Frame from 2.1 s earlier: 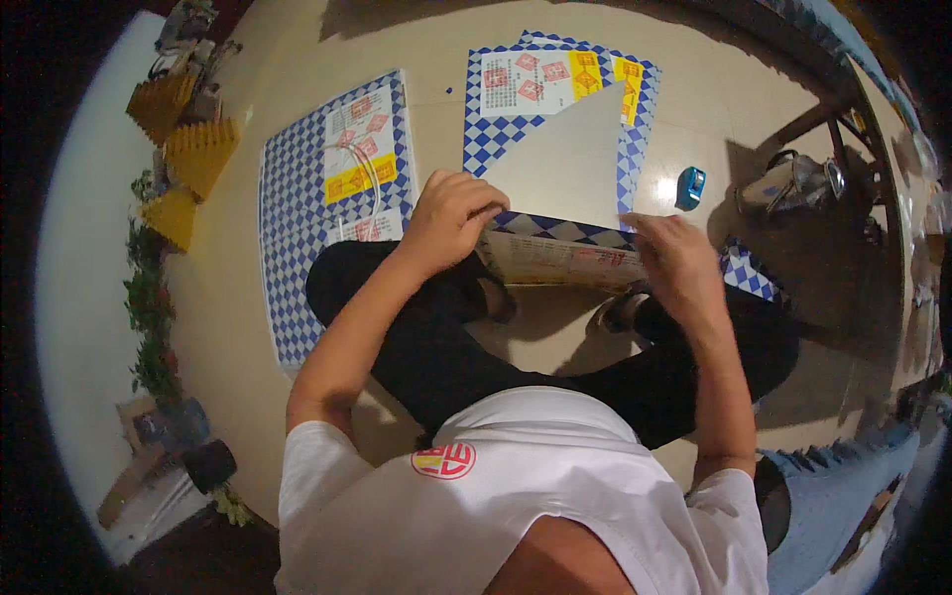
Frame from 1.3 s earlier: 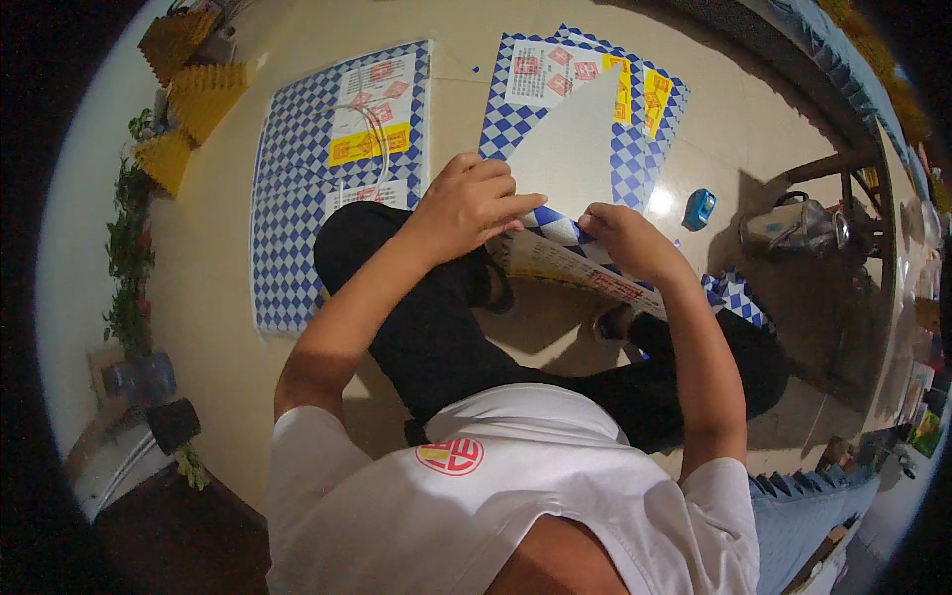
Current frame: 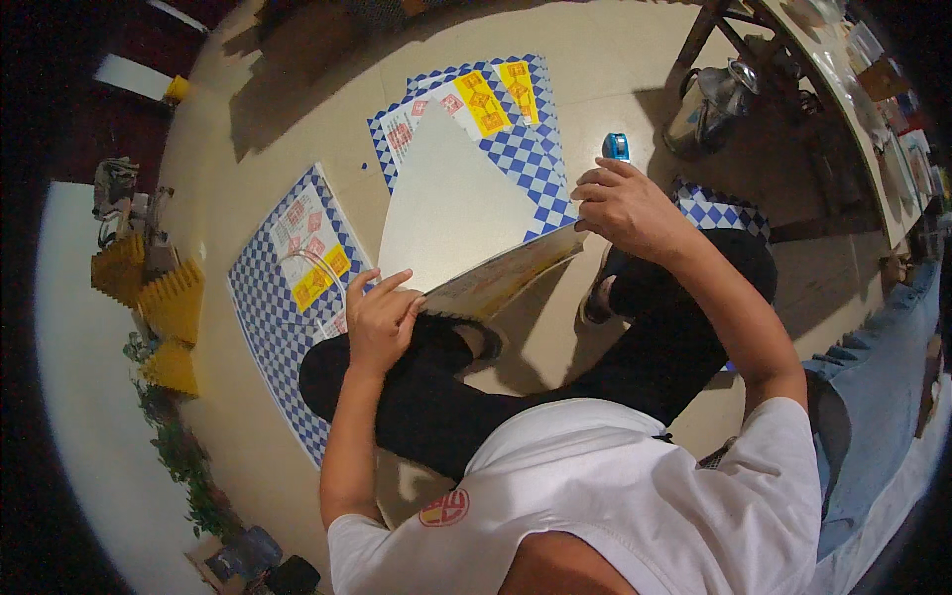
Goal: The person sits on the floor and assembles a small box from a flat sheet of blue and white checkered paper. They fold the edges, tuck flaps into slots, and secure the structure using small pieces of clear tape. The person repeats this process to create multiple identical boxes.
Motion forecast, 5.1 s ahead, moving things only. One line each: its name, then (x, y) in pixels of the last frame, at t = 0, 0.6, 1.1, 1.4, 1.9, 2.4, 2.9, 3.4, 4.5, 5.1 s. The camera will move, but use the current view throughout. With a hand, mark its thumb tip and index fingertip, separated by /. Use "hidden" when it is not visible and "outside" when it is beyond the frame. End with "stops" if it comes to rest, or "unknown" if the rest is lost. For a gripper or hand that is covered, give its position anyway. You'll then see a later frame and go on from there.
blue and white checkered paper sheet with white back: (479, 245) (503, 234) (484, 254) (476, 258) (480, 253) (497, 248) (509, 250) (517, 235) (502, 232) (505, 275)
left hand: (416, 298)/(415, 297) (406, 271)/(389, 234) (467, 299)/(453, 288) (468, 300)/(457, 295) (473, 310)/(456, 281) (473, 317)/(467, 309) (460, 325)/(456, 323) (475, 308)/(475, 300) (391, 309)/(395, 299) (432, 314)/(414, 298)
right hand: (588, 223)/(583, 215) (477, 192)/(477, 176) (483, 281)/(491, 276) (478, 283)/(487, 284) (479, 289)/(481, 289) (500, 273)/(494, 267) (520, 290)/(512, 276) (514, 290)/(512, 281) (613, 136)/(609, 132) (499, 298)/(496, 286)

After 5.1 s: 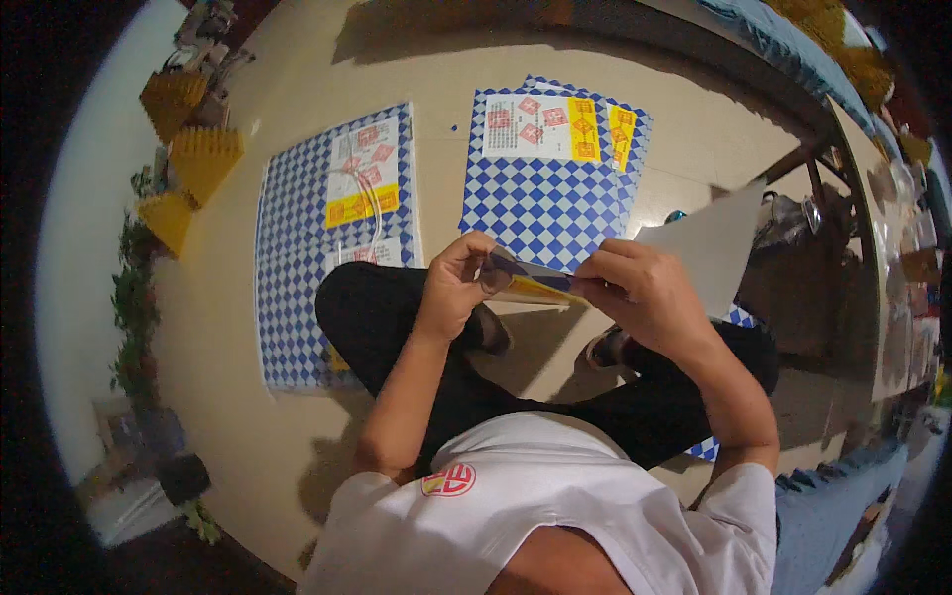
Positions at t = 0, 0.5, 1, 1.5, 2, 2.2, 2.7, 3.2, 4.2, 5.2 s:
blue and white checkered paper sheet with white back: (595, 275) (581, 297) (578, 302) (587, 298) (587, 291) (593, 295) (600, 290) (593, 295) (580, 301) (578, 294)
left hand: (506, 280)/(496, 258) (499, 257)/(496, 250) (503, 264)/(495, 244) (469, 270)/(477, 255) (454, 275)/(454, 255) (494, 288)/(507, 256) (482, 271)/(486, 260) (470, 266)/(475, 256) (455, 260)/(456, 255) (535, 286)/(546, 278)
right hand: (587, 291)/(589, 280) (526, 259)/(530, 266) (518, 251)/(518, 265) (484, 264)/(484, 277) (581, 282)/(589, 292) (567, 278)/(571, 287) (619, 270)/(627, 277) (600, 278)/(604, 283) (604, 298)/(605, 305) (619, 308)/(620, 302)

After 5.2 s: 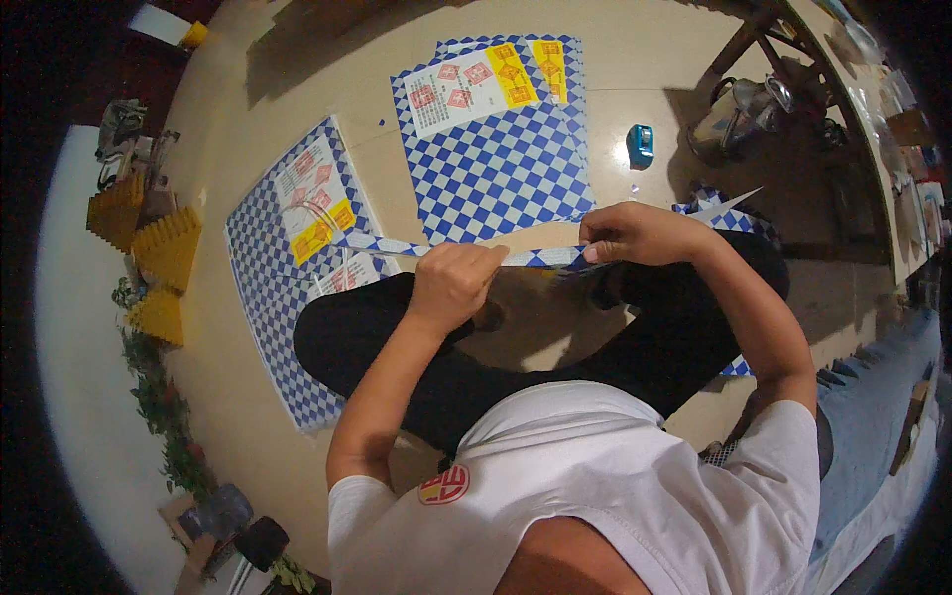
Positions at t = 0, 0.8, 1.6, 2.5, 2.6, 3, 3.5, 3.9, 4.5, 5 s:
blue and white checkered paper sheet with white back: (538, 257) (512, 252) (516, 238) (505, 234) (505, 234) (547, 203) (561, 117) (503, 218) (532, 247) (538, 240)
left hand: (492, 263)/(500, 251) (360, 273)/(365, 265) (500, 253)/(503, 219) (468, 248)/(470, 238) (461, 249)/(462, 240) (407, 237)/(415, 224) (344, 198)/(338, 182) (459, 265)/(451, 217) (497, 256)/(491, 243) (493, 251)/(473, 227)
right hand: (586, 260)/(588, 252) (561, 253)/(553, 240) (557, 217)/(562, 215) (581, 220)/(575, 209) (606, 210)/(601, 200) (646, 163)/(639, 127) (785, 88)/(786, 5) (510, 266)/(497, 245) (494, 232)/(503, 236) (487, 239)/(494, 246)

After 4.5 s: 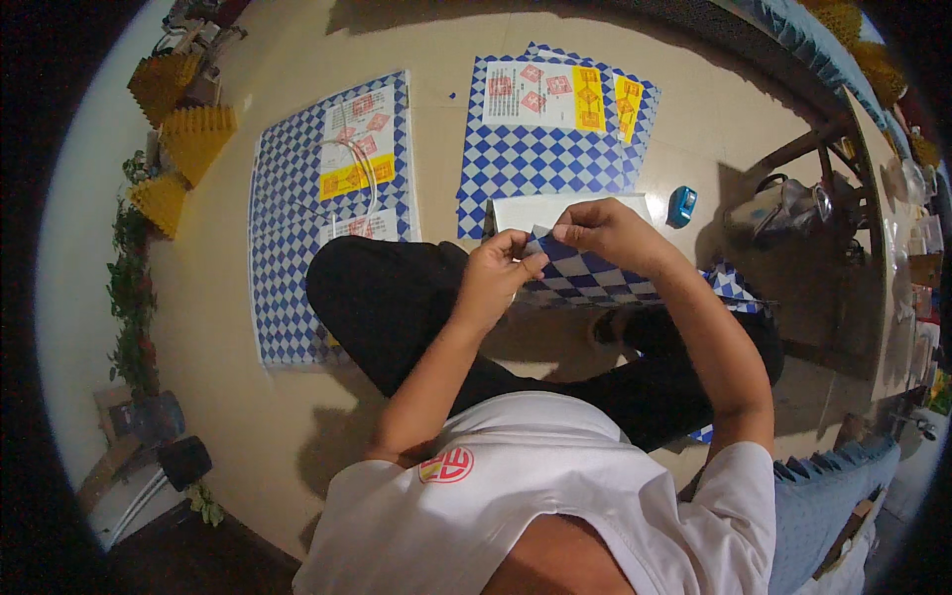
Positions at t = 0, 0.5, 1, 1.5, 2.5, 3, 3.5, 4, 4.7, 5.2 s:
blue and white checkered paper sheet with white back: (580, 260) (586, 256) (586, 243) (592, 235) (605, 226) (595, 229) (610, 197) (604, 249) (601, 267) (599, 271)
left hand: (545, 257)/(541, 243) (541, 251)/(529, 222) (531, 268)/(527, 245) (527, 285)/(532, 265) (532, 275)/(534, 267) (511, 261)/(513, 253) (452, 236)/(453, 225) (535, 227)/(529, 206) (513, 243)/(503, 227) (508, 244)/(500, 210)
right hand: (554, 233)/(557, 241) (542, 238)/(543, 247) (567, 262)/(568, 267) (534, 273)/(537, 272) (563, 278)/(561, 264) (666, 230)/(668, 226) (717, 159)/(711, 158) (608, 238)/(617, 227) (518, 218)/(517, 228) (511, 224)/(513, 227)

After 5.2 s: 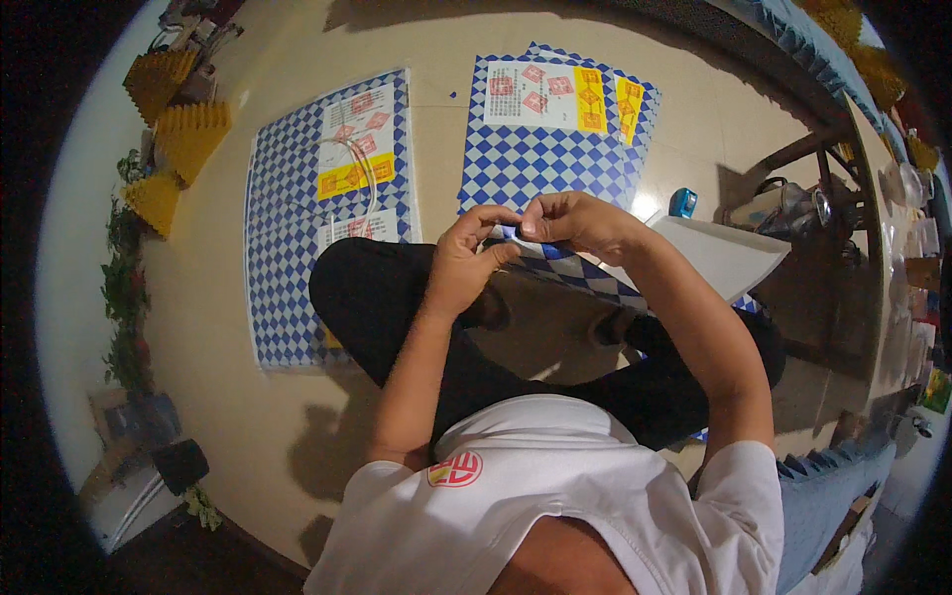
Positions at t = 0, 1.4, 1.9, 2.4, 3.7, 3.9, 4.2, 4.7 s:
blue and white checkered paper sheet with white back: (610, 275) (631, 266) (611, 274) (624, 267) (623, 262) (636, 271) (647, 271) (577, 231)
left hand: (519, 248)/(510, 213) (481, 234)/(477, 216) (549, 290)/(569, 243) (574, 279)/(588, 260) (461, 261)/(472, 243) (470, 275)/(489, 249) (491, 260)/(508, 243) (540, 232)/(515, 169)
right hand: (522, 228)/(523, 231) (647, 266)/(647, 271) (628, 266)/(628, 274) (646, 248)/(635, 241) (709, 225)/(729, 202) (716, 216)/(759, 206) (695, 225)/(703, 176) (626, 290)/(617, 244)

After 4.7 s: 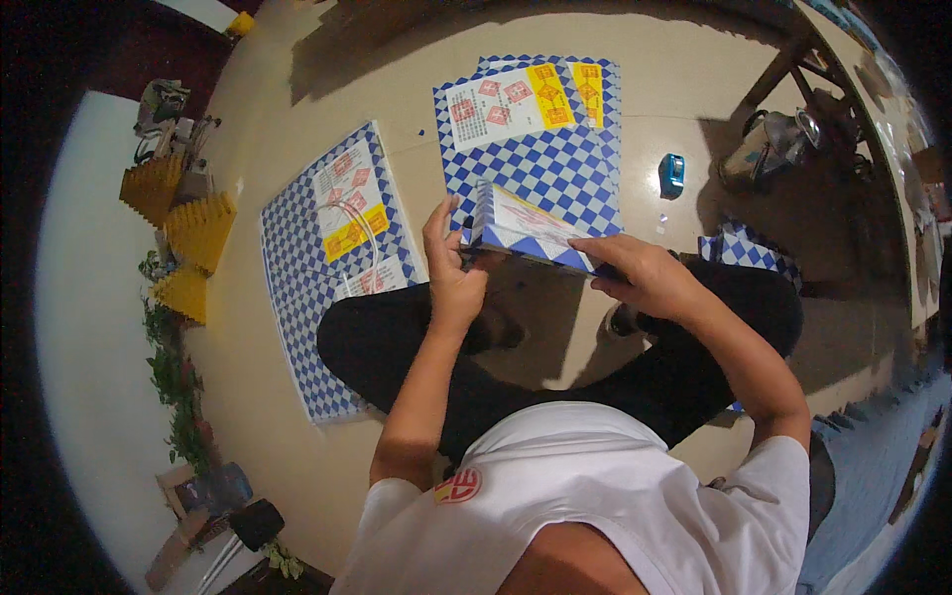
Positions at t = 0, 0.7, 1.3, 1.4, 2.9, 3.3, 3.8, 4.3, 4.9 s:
blue and white checkered paper sheet with white back: (533, 241) (517, 256) (524, 250) (524, 250) (578, 264) (589, 285) (587, 306) (596, 318) (614, 307)
left hand: (501, 252)/(456, 202) (457, 259)/(449, 233) (478, 253)/(446, 209) (480, 252)/(447, 208) (507, 234)/(495, 217) (507, 279)/(502, 261) (617, 364)/(623, 343) (597, 358)/(598, 336) (611, 338)/(616, 325)
right hand: (601, 284)/(576, 242) (618, 302)/(587, 256) (588, 278)/(570, 227) (587, 279)/(570, 227) (614, 285)/(607, 258) (616, 281)/(611, 252) (634, 270)/(635, 221) (657, 284)/(652, 244) (653, 342)/(646, 292)

